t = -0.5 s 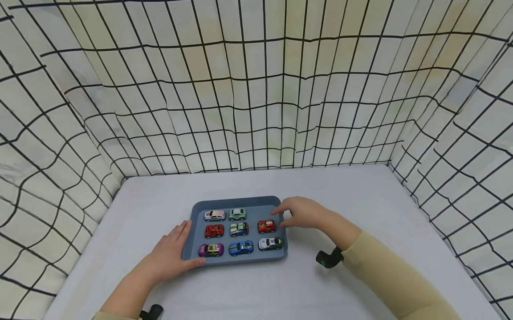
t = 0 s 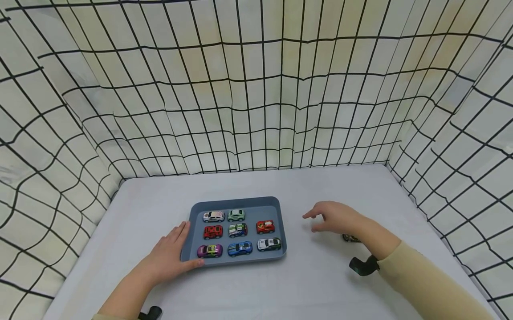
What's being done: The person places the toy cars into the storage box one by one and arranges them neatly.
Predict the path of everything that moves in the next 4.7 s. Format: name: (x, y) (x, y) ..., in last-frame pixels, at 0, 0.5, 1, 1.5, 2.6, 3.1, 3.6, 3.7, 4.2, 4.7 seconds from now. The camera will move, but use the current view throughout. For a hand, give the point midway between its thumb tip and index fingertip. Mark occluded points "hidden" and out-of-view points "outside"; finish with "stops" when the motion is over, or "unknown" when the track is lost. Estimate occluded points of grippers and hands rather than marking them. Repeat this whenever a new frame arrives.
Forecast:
green camouflage toy car: (352, 237) (352, 237) (354, 236) (352, 235) (320, 217) (289, 209) (266, 205) (263, 206) (263, 211) (263, 212)
right hand: (298, 225) (330, 231) (340, 237) (340, 237) (306, 218) (276, 209) (253, 207) (251, 207) (251, 210) (251, 212)

